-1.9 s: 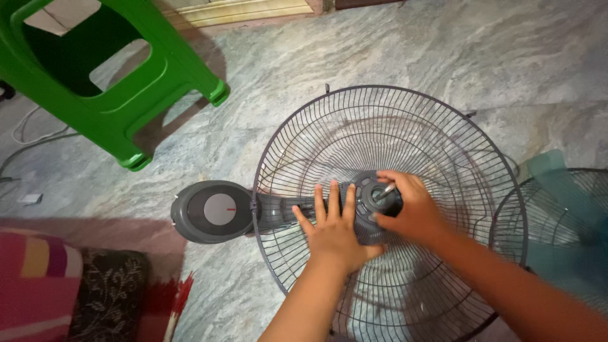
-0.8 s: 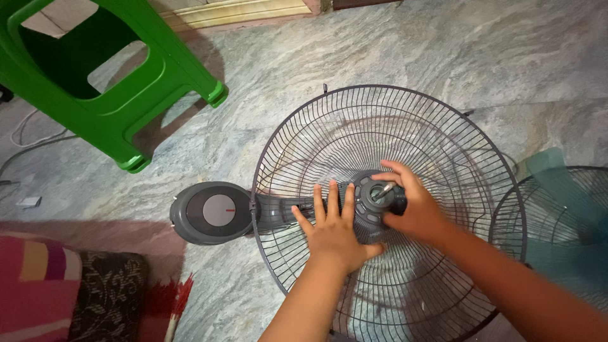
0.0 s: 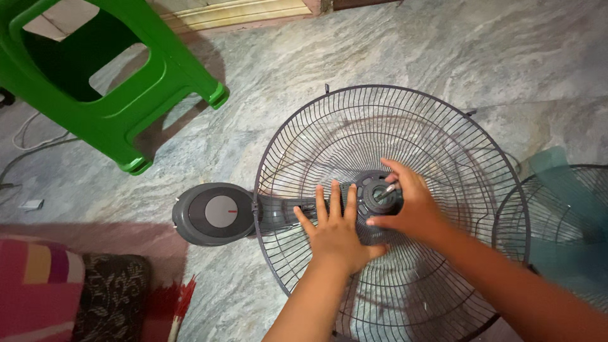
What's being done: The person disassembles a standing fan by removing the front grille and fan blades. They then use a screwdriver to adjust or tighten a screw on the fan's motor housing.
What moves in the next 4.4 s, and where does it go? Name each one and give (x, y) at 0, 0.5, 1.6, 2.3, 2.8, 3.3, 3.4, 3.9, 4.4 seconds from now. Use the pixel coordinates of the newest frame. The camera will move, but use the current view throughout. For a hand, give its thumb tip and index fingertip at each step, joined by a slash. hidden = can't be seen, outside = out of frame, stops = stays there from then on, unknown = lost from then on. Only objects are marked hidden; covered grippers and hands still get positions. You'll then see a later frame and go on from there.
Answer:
gray plastic locking nut: (382, 197) (388, 196) (439, 206) (509, 214) (606, 244) outside (600, 281) (595, 276) (585, 273)
left hand: (387, 255)/(350, 186) (388, 255)/(350, 187) (382, 187)/(389, 186) (440, 198)/(445, 199) (515, 219)/(515, 225) (546, 277)/(543, 282) (551, 288)/(550, 274) (533, 301)/(534, 261) (534, 302)/(531, 257)
right hand: (372, 225)/(383, 161) (389, 217)/(380, 166) (415, 224)/(424, 172) (479, 233)/(487, 181) (558, 258)/(572, 208) (578, 299)/(593, 257) (578, 302)/(589, 264) (571, 294)/(581, 257) (563, 294)/(581, 254)

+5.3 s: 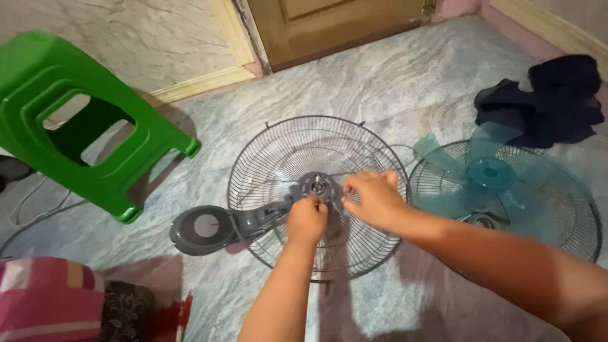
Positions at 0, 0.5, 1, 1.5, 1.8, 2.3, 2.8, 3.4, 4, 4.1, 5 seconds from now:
wire rear fan grille with clips: (318, 193) (318, 193) (318, 193) (318, 193) (327, 201) (326, 198) (325, 196) (325, 193) (320, 185) (318, 182) (321, 157)
left hand: (323, 204)/(321, 202) (280, 216)/(276, 215) (247, 219)/(231, 202) (251, 218)/(233, 214) (248, 216)/(255, 219) (246, 214)/(251, 216) (244, 213)/(250, 215) (239, 211)/(246, 212) (227, 206)/(236, 210) (224, 203)/(233, 208) (217, 179)/(224, 179)
right hand: (344, 203)/(347, 193) (365, 188)/(369, 183) (381, 196)/(385, 183) (400, 199)/(395, 184) (403, 198)/(418, 173) (411, 194)/(410, 192) (411, 192)/(410, 189) (413, 186)/(413, 180) (413, 176)/(411, 171) (412, 172)/(411, 168) (420, 154)/(412, 156)

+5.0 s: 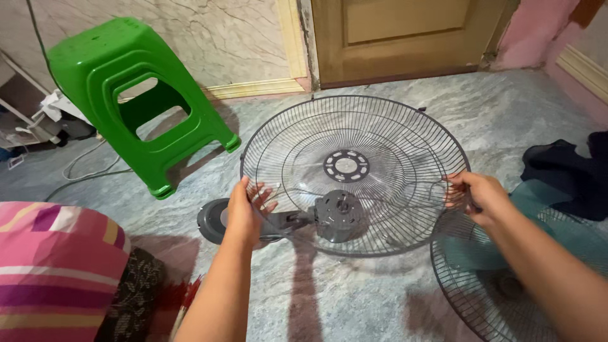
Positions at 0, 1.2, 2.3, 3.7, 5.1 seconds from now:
wire rear fan grille with clips: (349, 169) (366, 139) (365, 138) (313, 146) (313, 146)
left hand: (244, 180)/(251, 181) (313, 183)/(306, 188) (310, 189)/(306, 184) (284, 186)/(271, 164) (83, 256)/(38, 230)
right hand: (455, 177)/(445, 178) (423, 179)/(418, 181) (413, 172)/(409, 175) (333, 172)/(341, 147) (120, 252)/(101, 212)

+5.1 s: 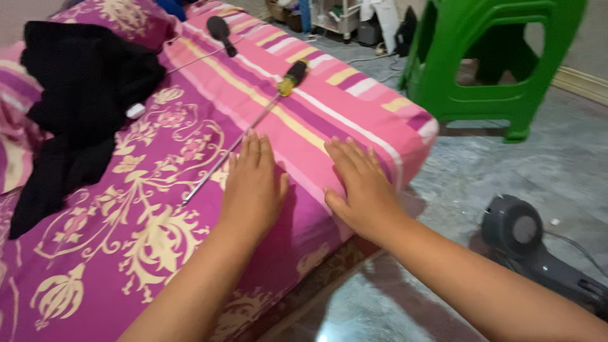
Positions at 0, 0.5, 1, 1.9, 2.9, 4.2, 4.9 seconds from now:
long screwdriver with black and yellow handle: (261, 116) (263, 115) (275, 128) outside outside outside outside
left hand: (284, 175)/(260, 134) (238, 167)/(223, 161) (249, 186)/(234, 184) (529, 220)/(517, 215) (476, 220)/(481, 209) (497, 245)/(493, 208) (497, 243)/(492, 206)
right hand: (327, 190)/(328, 143) (315, 198)/(309, 157) (316, 187)/(314, 177) (565, 187)/(544, 197) (597, 199)/(590, 197) (595, 205)/(592, 200) (581, 199)/(583, 198)

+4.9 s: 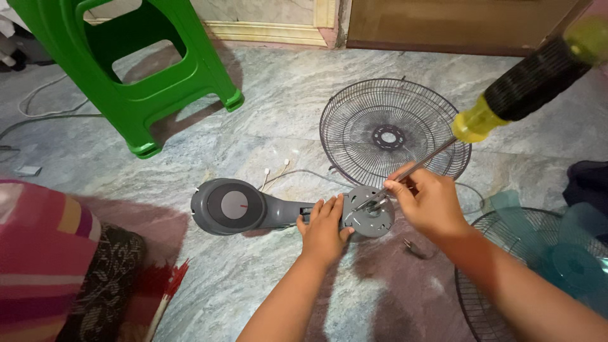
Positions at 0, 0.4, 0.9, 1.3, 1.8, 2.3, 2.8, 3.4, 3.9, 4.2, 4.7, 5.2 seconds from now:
long screwdriver with black and yellow handle: (461, 135) (451, 134) (432, 145) (431, 154) (447, 149) (451, 152) (430, 151) (471, 158) (458, 139) (462, 141) (435, 142) (433, 125)
left hand: (352, 233)/(340, 195) (350, 233)/(339, 196) (365, 201)/(371, 195) (363, 207)/(364, 205) (356, 242)/(340, 191) (355, 238)/(340, 192) (355, 239)/(340, 192) (355, 240)/(341, 194) (354, 239)/(335, 193) stops
right hand: (387, 180)/(391, 177) (384, 183)/(386, 183) (376, 190)/(378, 183) (510, 138)/(456, 100) (488, 109)/(478, 121) (489, 77)/(490, 92) (452, 111)/(444, 131) (571, 119)/(523, 135) (556, 33)/(517, 38) (550, 92)/(518, 100) (484, 56)/(451, 92) (482, 8)/(467, 40)

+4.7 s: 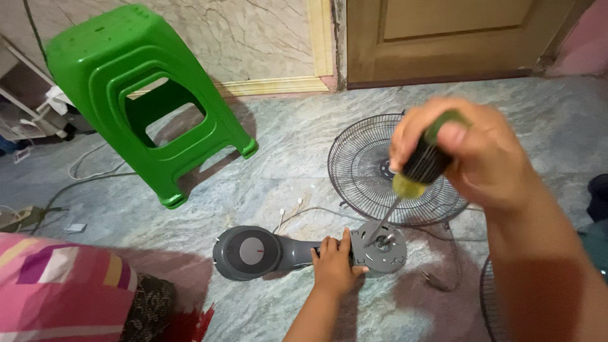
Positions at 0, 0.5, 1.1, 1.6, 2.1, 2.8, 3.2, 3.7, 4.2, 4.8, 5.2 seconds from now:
long screwdriver with black and yellow handle: (405, 190) (405, 174) (397, 182) (418, 180) (404, 192) (408, 179) (412, 176) (410, 172) (400, 174) (403, 175) (403, 169)
left hand: (367, 273)/(345, 229) (367, 271)/(344, 227) (368, 272)/(345, 228) (373, 259)/(355, 222) (389, 220)/(392, 213) (350, 244)/(352, 229) (339, 256)/(338, 236) stops
right hand: (428, 125)/(412, 150) (425, 88)/(421, 107) (393, 106)/(402, 137) (438, 78)/(437, 113) (417, 154)/(420, 145) (403, 129)/(430, 94) (442, 117)/(433, 99) (436, 118)/(440, 103) (421, 128)/(428, 113) (441, 129)/(413, 115) (446, 133)/(399, 122)

